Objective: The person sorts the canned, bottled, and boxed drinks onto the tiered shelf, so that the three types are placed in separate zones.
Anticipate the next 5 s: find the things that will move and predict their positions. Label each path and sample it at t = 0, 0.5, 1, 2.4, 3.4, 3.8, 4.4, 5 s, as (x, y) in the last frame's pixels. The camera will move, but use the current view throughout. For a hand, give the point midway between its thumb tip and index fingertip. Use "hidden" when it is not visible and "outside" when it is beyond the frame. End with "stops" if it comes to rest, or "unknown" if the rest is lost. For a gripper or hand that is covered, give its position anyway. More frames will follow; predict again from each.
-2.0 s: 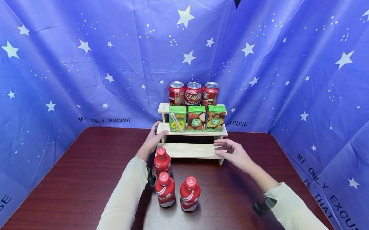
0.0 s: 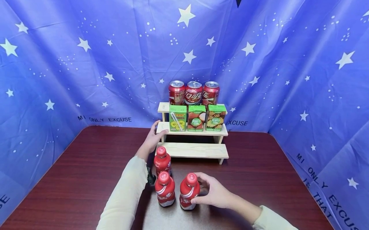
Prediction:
red drink bottle: (190, 191) (196, 177) (196, 166) (187, 145) (182, 138) (179, 136) (177, 135) (177, 135)
right hand: (192, 189) (199, 175) (199, 165) (190, 141) (184, 134) (182, 133) (179, 132) (179, 130)

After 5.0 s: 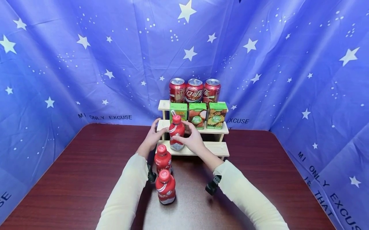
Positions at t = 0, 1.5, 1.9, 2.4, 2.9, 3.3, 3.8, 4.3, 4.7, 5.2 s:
red drink bottle: (165, 187) (165, 187) (165, 187) (165, 187) (165, 187) (167, 187) (174, 179) (182, 170) (188, 162) (193, 157)
right hand: (180, 129) (183, 167) (176, 180) (169, 188) (166, 190) (167, 189) (174, 180) (184, 170) (190, 164) (195, 158)

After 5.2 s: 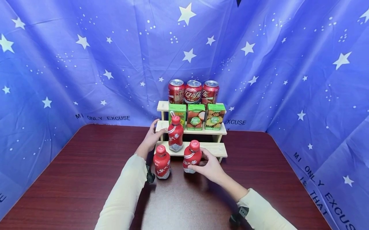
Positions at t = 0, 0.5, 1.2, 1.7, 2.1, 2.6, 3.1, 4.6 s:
red drink bottle: (192, 157) (195, 151) (198, 141) (197, 136) stops
right hand: (193, 158) (196, 151) (199, 141) (198, 137) (198, 136) (200, 135) (203, 138) (174, 161)

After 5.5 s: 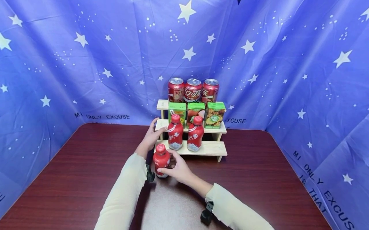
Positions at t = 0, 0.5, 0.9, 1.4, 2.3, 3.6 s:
red drink bottle: (161, 161) (163, 163) (168, 163) (175, 164) (194, 160) (219, 140)
right hand: (164, 161) (165, 162) (169, 162) (177, 163) (196, 159) (222, 139)

